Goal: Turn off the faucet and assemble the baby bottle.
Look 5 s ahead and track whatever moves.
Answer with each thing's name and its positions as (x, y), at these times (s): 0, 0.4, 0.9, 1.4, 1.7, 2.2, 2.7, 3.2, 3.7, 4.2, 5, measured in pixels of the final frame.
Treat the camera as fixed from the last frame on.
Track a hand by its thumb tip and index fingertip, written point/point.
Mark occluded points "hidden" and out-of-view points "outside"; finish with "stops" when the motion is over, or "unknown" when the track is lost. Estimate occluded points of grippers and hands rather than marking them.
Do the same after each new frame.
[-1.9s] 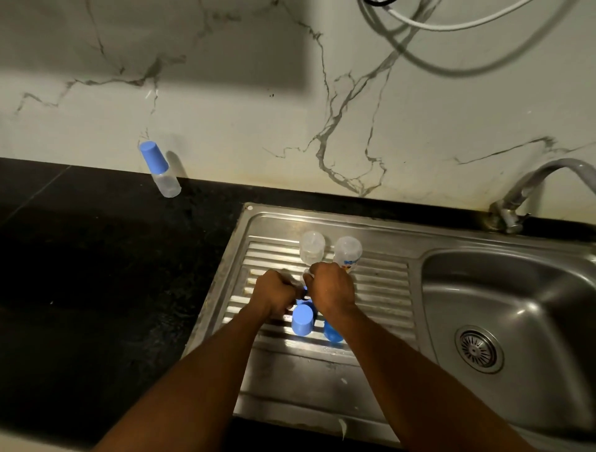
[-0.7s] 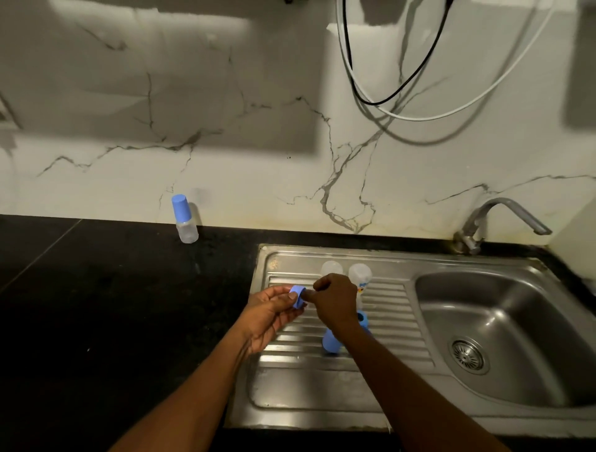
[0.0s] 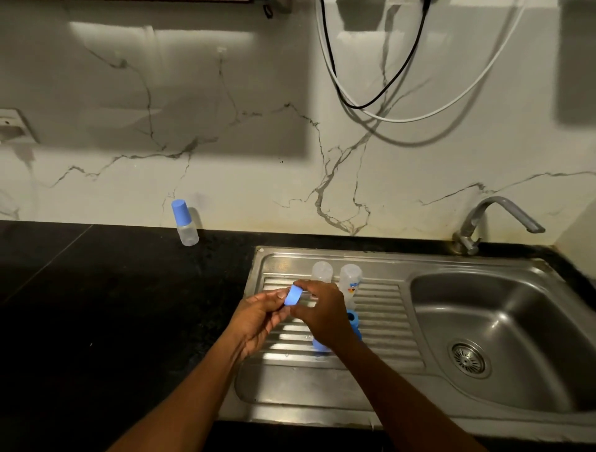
light blue screw ring: (293, 295) (300, 305) (305, 304) (316, 306) (333, 289) (345, 281) (313, 266) (306, 271) (305, 276) (308, 282) (317, 280)
clear silicone nipple: hidden (293, 300) (298, 297) (313, 298) (332, 279) (350, 275) (318, 256) (308, 257) (308, 262) (311, 267) (321, 268)
plain clear baby bottle: (321, 273) (321, 273) (321, 273) (321, 273) (321, 273) (322, 274) (306, 292) (305, 302) (301, 301) (305, 305) (319, 305)
left hand: (284, 299)/(291, 294) (287, 291)/(291, 296) (291, 290)/(296, 292) (309, 292)/(313, 293) (313, 266)/(314, 259) (323, 280)/(314, 261) (312, 311)/(308, 294) (319, 316)/(320, 306) (320, 313)/(314, 303) (323, 316)/(318, 307) (336, 320)/(332, 310)
right hand: (286, 302)/(294, 287) (291, 316)/(301, 301) (298, 314)/(306, 300) (310, 316)/(317, 303) (325, 293)/(329, 281) (340, 283)/(341, 281) (313, 266)/(308, 259) (310, 272)/(297, 263) (308, 277)/(302, 266) (311, 280)/(307, 266) (316, 282)/(308, 273)

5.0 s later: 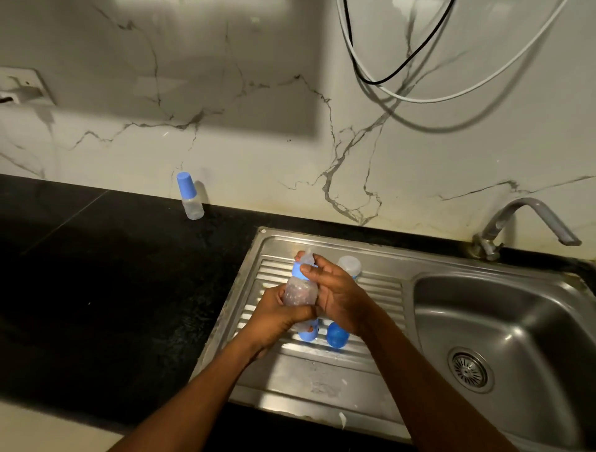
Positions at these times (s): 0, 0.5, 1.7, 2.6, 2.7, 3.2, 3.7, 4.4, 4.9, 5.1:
light blue screw ring: (302, 270) (275, 272) (270, 277) hidden hidden hidden hidden hidden hidden hidden
clear silicone nipple: (307, 257) (278, 260) (276, 265) hidden hidden hidden hidden hidden hidden hidden
plain clear baby bottle: (300, 296) (268, 292) (261, 301) (256, 322) (251, 319) (206, 248) (211, 210) (218, 210) stops
light blue bottle cap: (308, 333) (308, 333) (292, 249) (271, 279) (263, 274) (211, 215) (210, 187) stops
left hand: (315, 314)/(314, 303) (287, 305)/(280, 295) (280, 314)/(269, 305) (274, 331)/(271, 329) (269, 324)/(266, 321) (220, 261)/(203, 235) (210, 228)/(213, 205) (224, 241)/(226, 232) (312, 291)/(317, 290) (321, 314)/(327, 305)
right hand: (298, 272)/(294, 261) (268, 272)/(269, 275) (294, 244)/(291, 231) (269, 274)/(269, 257) (260, 274)/(267, 249) (201, 246)/(208, 232) (214, 209)/(212, 205) (232, 226)/(239, 208) (353, 247)/(344, 242) (363, 296)/(360, 292)

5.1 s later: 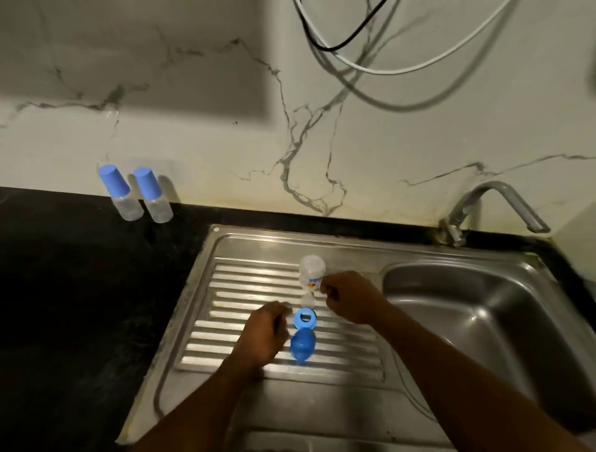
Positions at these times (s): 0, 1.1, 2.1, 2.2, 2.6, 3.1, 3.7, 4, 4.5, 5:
bright blue screw ring: (304, 319) (295, 299) (296, 339) (295, 339) (325, 326) (354, 340) (340, 337) (343, 345) (339, 347) (343, 329)
clear silicone nipple: (308, 299) (309, 297) (290, 326) (288, 329) (316, 318) (339, 326) (329, 324) (335, 329) (330, 333) (344, 315)
left hand: (283, 324)/(289, 312) (287, 299)/(283, 295) (286, 336)/(294, 340) (286, 335)/(292, 335) (308, 317)/(312, 313) (330, 319)/(334, 314) (323, 317)/(330, 310) (331, 326)/(335, 321) (327, 327)/(334, 328) (342, 305)/(342, 309)
right hand: (328, 300)/(325, 295) (312, 301)/(307, 294) (277, 353)/(293, 331) (278, 354)/(292, 325) (317, 341)/(321, 307) (347, 353)/(348, 320) (333, 348)/(333, 321) (342, 360)/(339, 326) (346, 348)/(329, 337) (344, 330)/(336, 317)

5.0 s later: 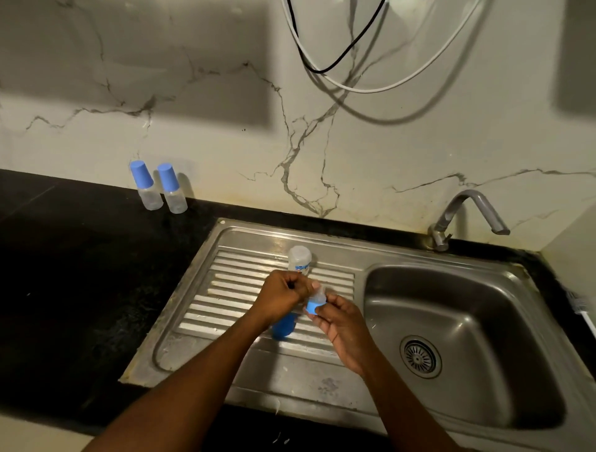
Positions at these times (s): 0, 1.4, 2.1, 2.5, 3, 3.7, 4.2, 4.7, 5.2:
bright blue screw ring: (316, 306) (301, 259) (309, 279) (318, 287) (320, 290) (321, 295) (327, 292) (326, 296) (328, 297)
clear silicone nipple: (319, 294) (304, 245) (315, 265) (323, 272) (328, 273) (331, 281) (333, 275) (335, 280) (336, 281)
clear baby bottle with colorful print: (299, 260) (295, 289) (299, 308) (309, 320) (312, 321) (313, 324) (317, 325) stops
left hand: (315, 284)/(316, 288) (313, 293)/(309, 285) (321, 310)/(314, 301) (326, 318)/(327, 316) (333, 317)/(329, 318) (335, 323)/(330, 321) (331, 318)/(337, 329) (335, 325)/(334, 329) (336, 323)/(333, 325)
right hand: (316, 306)/(310, 296) (306, 264)/(295, 247) (306, 284)/(305, 265) (322, 292)/(309, 271) (327, 291)/(321, 272) (319, 298)/(315, 285) (341, 292)/(320, 276) (330, 297)/(326, 288) (339, 289)/(321, 283)

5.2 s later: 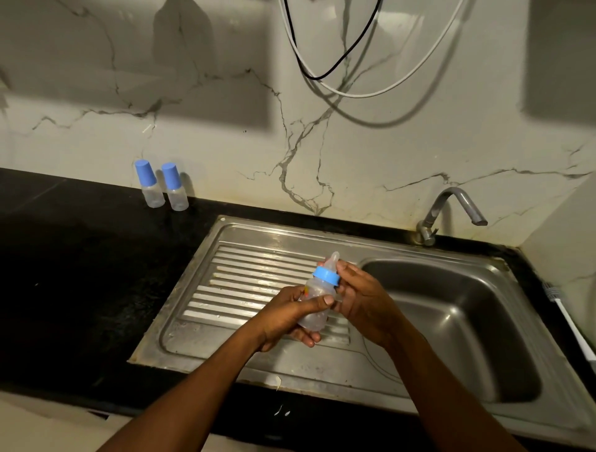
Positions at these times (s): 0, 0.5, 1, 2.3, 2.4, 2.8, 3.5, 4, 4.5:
bright blue screw ring: (326, 276) (327, 278) (316, 273) (280, 275) (281, 273) (294, 265) (262, 266) hidden hidden
clear silicone nipple: (332, 262) (336, 265) (320, 263) hidden hidden hidden hidden hidden hidden
clear baby bottle with colorful print: (317, 304) (317, 303) (306, 294) (275, 303) (278, 301) (294, 294) (266, 291) (185, 227) (198, 201)
dark blue domed cap: hidden hidden hidden (282, 257) (284, 260) (297, 255) (265, 257) (201, 211) (204, 188)
left hand: (333, 297)/(330, 303) (337, 303)/(332, 304) (320, 301)/(308, 299) (289, 291)/(287, 304) (291, 286)/(289, 302) (306, 274)/(305, 292) (276, 270)/(279, 290) (190, 240)/(182, 221) (196, 220)/(197, 202)
right hand: (336, 267)/(319, 264) (327, 278)/(317, 278) (304, 273)/(304, 277) (282, 252)/(275, 247) (283, 254)/(275, 250) (299, 253)/(291, 249) (261, 257)/(259, 253) (175, 233)/(185, 218) (192, 202)/(208, 190)

